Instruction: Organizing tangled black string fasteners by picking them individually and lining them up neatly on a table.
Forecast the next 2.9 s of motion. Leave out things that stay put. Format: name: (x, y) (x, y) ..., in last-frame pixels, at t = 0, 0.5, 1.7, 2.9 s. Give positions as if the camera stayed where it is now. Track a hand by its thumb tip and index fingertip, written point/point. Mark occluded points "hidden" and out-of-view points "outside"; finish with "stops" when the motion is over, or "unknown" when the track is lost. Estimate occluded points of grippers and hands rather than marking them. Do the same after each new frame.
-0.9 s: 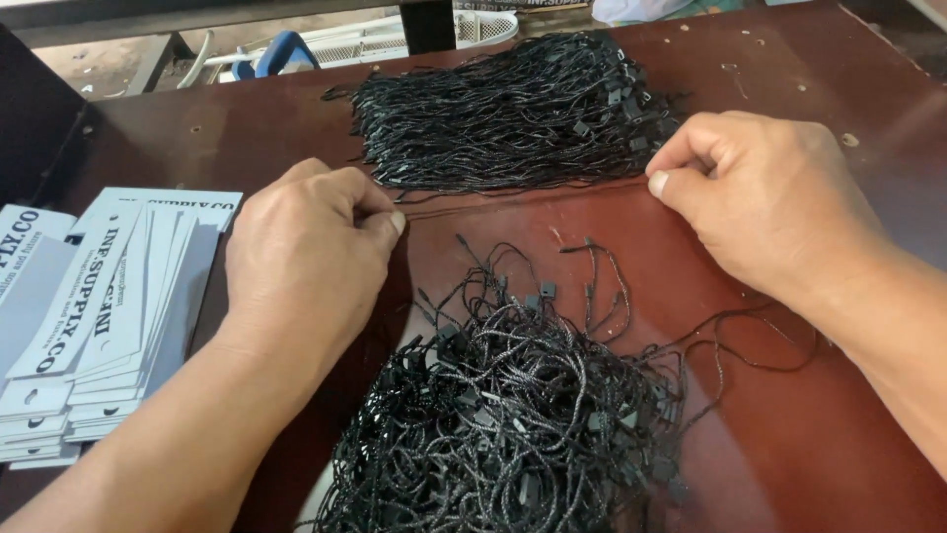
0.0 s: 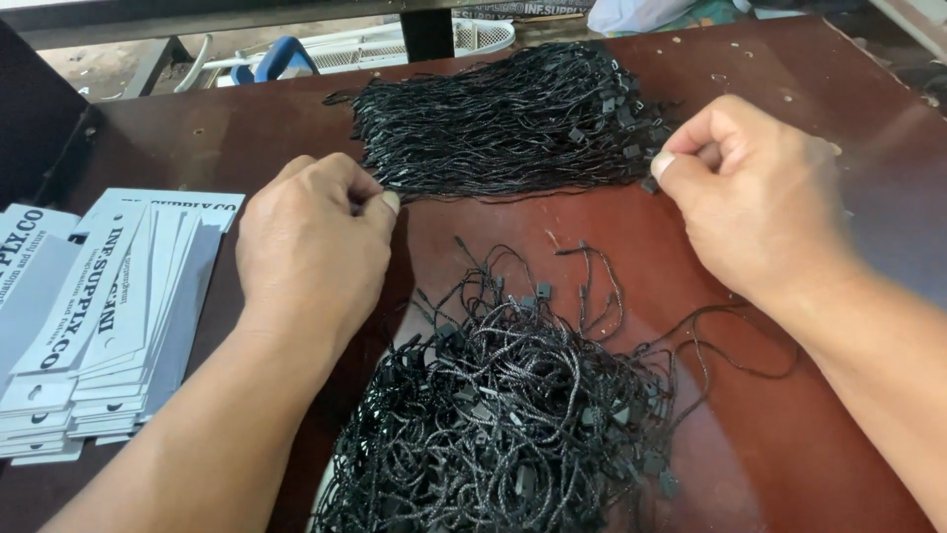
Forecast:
black string fastener: hidden hidden (580, 246) (660, 234)
left hand: (384, 192)/(376, 207) (468, 229)/(468, 252) (555, 222)/(555, 187) (519, 310)/(527, 294)
right hand: (669, 161)/(670, 170) (569, 275)/(573, 284) (606, 218)/(578, 219) (672, 186)/(678, 172)

